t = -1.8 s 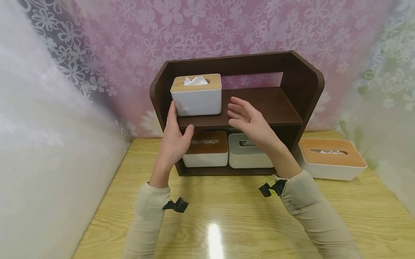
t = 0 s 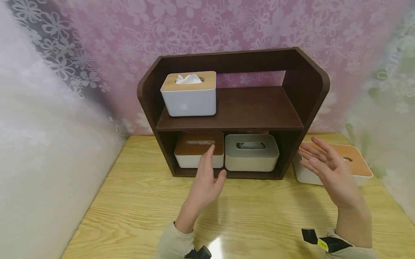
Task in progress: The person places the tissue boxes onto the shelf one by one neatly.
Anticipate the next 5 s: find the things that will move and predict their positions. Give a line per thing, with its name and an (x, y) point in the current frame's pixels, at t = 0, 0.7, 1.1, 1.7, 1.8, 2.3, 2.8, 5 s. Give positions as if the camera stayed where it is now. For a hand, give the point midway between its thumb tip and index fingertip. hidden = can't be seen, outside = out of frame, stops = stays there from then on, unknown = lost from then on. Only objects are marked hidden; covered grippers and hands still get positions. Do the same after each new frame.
large white tissue box with orange wooden lid: (333, 164) (333, 164) (333, 164) (333, 164) (334, 164) (334, 163) (337, 167) (370, 171)
left hand: (224, 157) (285, 184) (303, 183) (309, 170) (308, 169) (310, 168) (315, 172) (316, 193)
right hand: (315, 149) (355, 152) (373, 160) (371, 168) (369, 168) (361, 169) (367, 174) unknown

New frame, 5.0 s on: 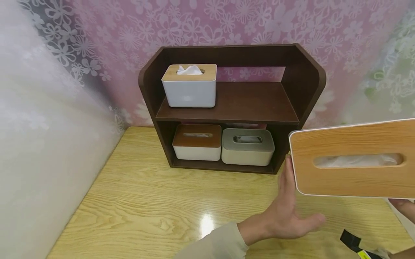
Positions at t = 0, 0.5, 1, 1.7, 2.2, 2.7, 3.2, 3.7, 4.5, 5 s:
large white tissue box with orange wooden lid: (358, 160) (337, 159) (305, 148) (274, 135) (267, 128) (268, 123) (267, 123) (268, 122) (264, 118) (264, 112)
left hand: (308, 185) (286, 175) (262, 160) (238, 146) (234, 139) (236, 142) (236, 144) (236, 148) (232, 139) (231, 133)

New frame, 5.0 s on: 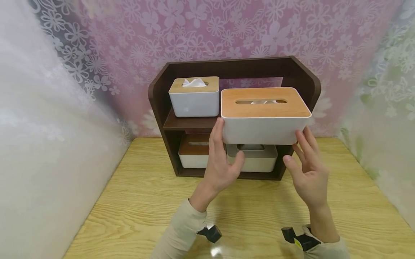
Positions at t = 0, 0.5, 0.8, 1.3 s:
large white tissue box with orange wooden lid: (265, 116) (262, 111) (261, 107) (259, 102)
left hand: (236, 136) (233, 128) (232, 124) (233, 121)
right hand: (296, 146) (292, 139) (289, 135) (285, 127)

